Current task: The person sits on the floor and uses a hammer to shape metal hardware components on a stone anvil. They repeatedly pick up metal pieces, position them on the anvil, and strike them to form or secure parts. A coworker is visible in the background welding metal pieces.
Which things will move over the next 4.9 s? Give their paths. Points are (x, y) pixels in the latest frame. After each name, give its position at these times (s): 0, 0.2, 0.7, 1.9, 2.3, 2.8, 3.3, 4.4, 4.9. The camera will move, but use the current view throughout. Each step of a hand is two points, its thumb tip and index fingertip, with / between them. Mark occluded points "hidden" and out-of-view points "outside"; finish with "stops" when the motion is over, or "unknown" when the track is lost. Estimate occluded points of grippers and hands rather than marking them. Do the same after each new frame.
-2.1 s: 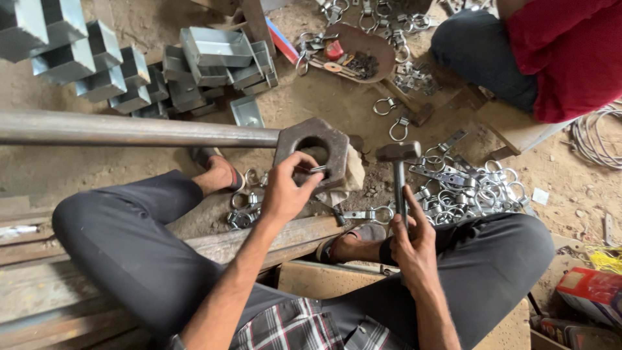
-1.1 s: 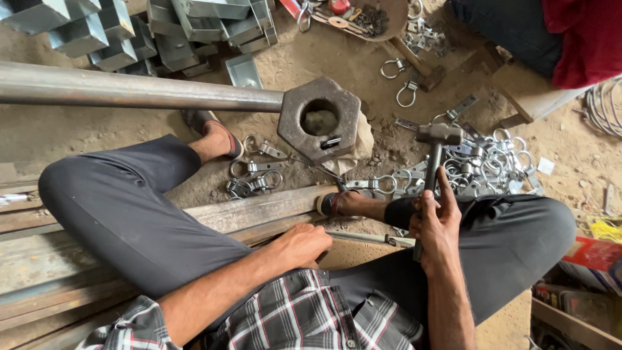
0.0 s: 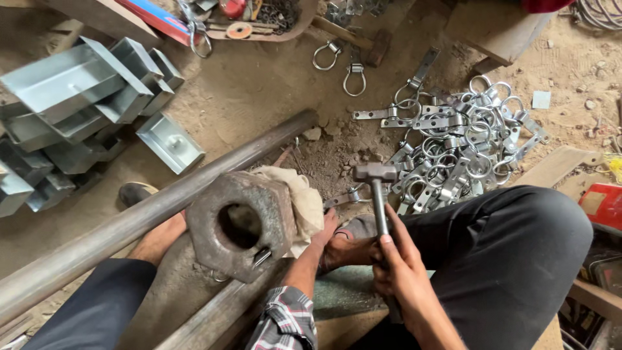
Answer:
small steel hammer: (379, 204) (376, 197) (369, 222) hidden hidden hidden hidden hidden hidden
steel chisel: hidden hidden hidden outside (122, 233) (125, 198) (20, 227) outside outside
small folded metal bracket: (261, 258) (261, 258) (261, 258) (261, 258) (261, 258) (261, 258) (261, 258) (253, 278) (256, 280)
left hand: (333, 217)/(333, 213) (339, 212)/(337, 206) (311, 241)/(316, 224) (178, 330)/(192, 318) (87, 176)/(101, 177) (84, 163)/(98, 169) (10, 197)/outside (255, 309)/(239, 301) (244, 315)/(232, 306)
right hand: (381, 237)/(386, 209) (377, 233)/(383, 202) (373, 258)/(374, 221) (419, 332)/(442, 282) outside outside outside outside/(318, 338) outside/(260, 344)

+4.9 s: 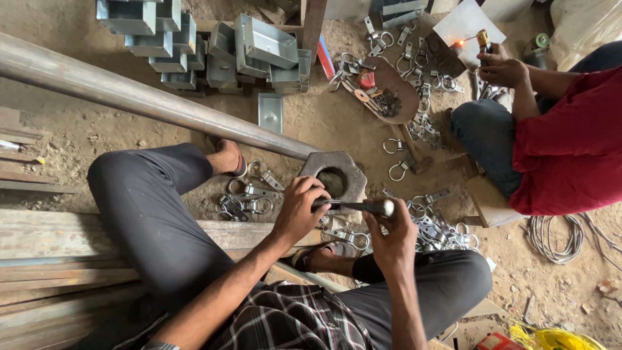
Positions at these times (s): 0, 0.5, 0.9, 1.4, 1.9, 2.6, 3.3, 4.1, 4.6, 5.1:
small steel hammer: hidden hidden hidden hidden hidden (445, 305) (393, 208) (471, 239) (416, 218) (391, 225)
steel chisel: (365, 207) (345, 197) (346, 194) (344, 188) (348, 201) (348, 198) (346, 193) (335, 204) (341, 201) (340, 201)
left hand: (329, 207)/(325, 199) (323, 205)/(322, 200) (337, 208)/(345, 182) (349, 201)/(349, 186) (350, 209)/(349, 196) (351, 208)/(347, 194) (348, 207)/(347, 195) (344, 215)/(337, 201) (348, 216)/(339, 200) (350, 218)/(346, 192)
right hand: (365, 214)/(375, 200) (346, 203)/(353, 190) (346, 203)/(353, 186) (462, 301)/(482, 285) outside/(452, 346) (438, 319)/(458, 300) (395, 227)/(404, 211) (440, 258)/(467, 253) (411, 251)/(429, 238) (393, 248)/(402, 233)

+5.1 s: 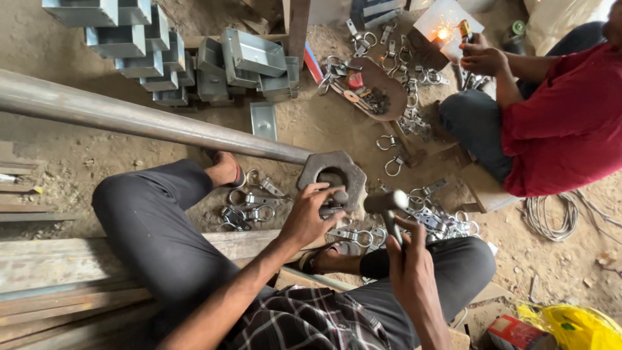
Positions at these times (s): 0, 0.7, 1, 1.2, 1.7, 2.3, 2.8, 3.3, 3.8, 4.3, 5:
small steel hammer: (389, 218) (422, 273) (422, 273) (422, 274) (419, 272) (416, 271) (417, 270) (395, 249) (358, 202) (356, 198) (371, 192)
steel chisel: (337, 199) (301, 231) hidden hidden hidden hidden hidden hidden hidden hidden hidden
small folded metal bracket: (330, 211) (330, 211) (330, 211) (330, 211) (330, 211) (332, 201) (330, 197) (338, 204) stops
left hand: (348, 215)/(342, 190) (309, 211)/(311, 217) (313, 262)/(324, 259) (309, 268)/(313, 268) (323, 281)/(305, 275) (341, 206)/(338, 193) (334, 201)/(336, 191) (339, 223)/(333, 199) (338, 222)/(334, 199) (338, 224)/(333, 200) (339, 219)/(329, 196)
right hand: (393, 240)/(401, 224) (420, 282)/(426, 274) (421, 283)/(427, 273) (422, 284)/(427, 275) (419, 282)/(423, 272) (417, 282)/(421, 272) (417, 281)/(422, 272) (397, 262)/(402, 248) (357, 214)/(362, 198) (358, 213)/(363, 198) (372, 211)/(376, 199)

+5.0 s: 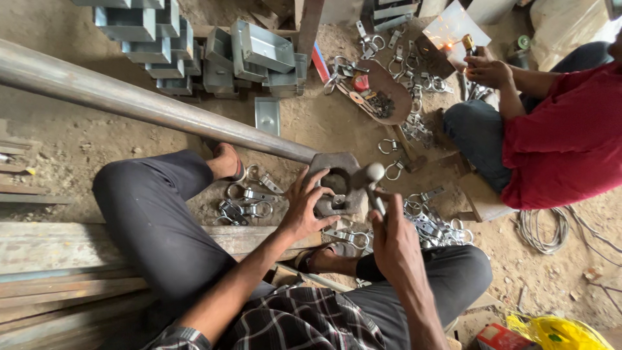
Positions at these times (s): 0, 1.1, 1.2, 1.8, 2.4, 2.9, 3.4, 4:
small steel hammer: (373, 194) (395, 229) (401, 240) (413, 281) (414, 271) (357, 135) (349, 120) (349, 131)
small folded metal bracket: (339, 204) (335, 203) (335, 200) (335, 207) (330, 158) stops
left hand: (338, 221)/(329, 196) (339, 207)/(335, 203) (339, 204)/(336, 198) (339, 203)/(337, 196) (331, 178)/(325, 150) (328, 176)/(332, 151) (329, 177)/(331, 153) (330, 178)/(329, 156)
right hand: (374, 214)/(378, 202) (396, 248)/(405, 230) (401, 257)/(411, 241) (411, 295)/(421, 285) (413, 283)/(422, 270) (362, 146)/(364, 132) (349, 132)/(349, 122) (355, 139)/(358, 124)

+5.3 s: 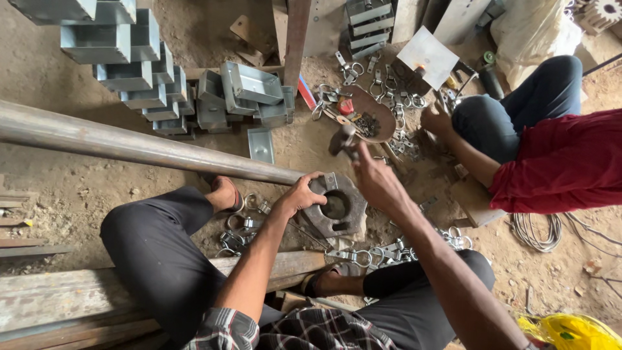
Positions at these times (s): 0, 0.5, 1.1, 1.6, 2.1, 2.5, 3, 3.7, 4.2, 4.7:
small steel hammer: (350, 150) (340, 168) (360, 171) (340, 188) (419, 274) (434, 290) (428, 289) (419, 282) stops
small folded metal bracket: (329, 182) (330, 183) (329, 183) (317, 183) (314, 169) (289, 156) (298, 167) (318, 187) (311, 184) (322, 174)
left hand: (325, 201)/(328, 177) (323, 201)/(327, 177) (323, 200)/(324, 175) (322, 202)/(324, 177) (323, 174)/(322, 170) (282, 146)/(296, 145) (301, 169)/(299, 163) (318, 192)/(312, 175) (312, 186)/(304, 170) (336, 172)/(324, 172)
right hand: (358, 165)/(358, 152) (348, 173)/(343, 163) (362, 185)/(363, 173) (347, 203)/(350, 192) (416, 292)/(423, 275) (434, 302)/(441, 292) (430, 301)/(434, 289) (419, 295)/(425, 281) (424, 294)/(429, 282) (424, 293)/(429, 282)

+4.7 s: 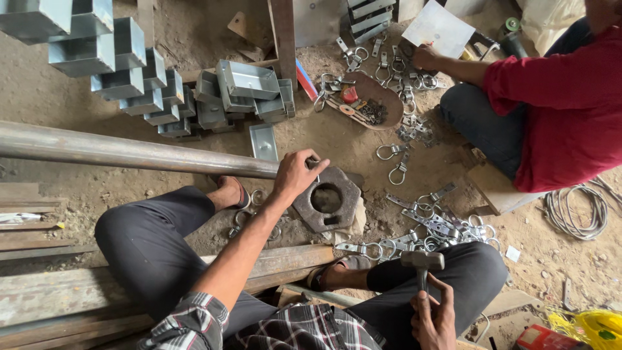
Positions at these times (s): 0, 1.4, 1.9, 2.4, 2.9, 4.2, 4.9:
small steel hammer: (422, 278) (330, 177) (338, 166) (328, 178) (326, 184) (328, 184) (334, 178)
small folded metal bracket: (314, 167) (320, 177) (319, 178) (321, 179) (314, 179) (319, 177) (322, 176)
left hand: (327, 164)/(318, 165) (320, 196)/(305, 165) (319, 196)/(314, 170) (316, 197)/(316, 174) (318, 197)/(319, 173) (317, 195)/(318, 172) (316, 195)/(314, 170)
right hand: (421, 288)/(429, 275) (337, 193)/(337, 177) (339, 187)/(339, 161) (335, 195)/(330, 165) (334, 201)/(330, 180) (333, 196)/(337, 181) (336, 189)/(340, 177)

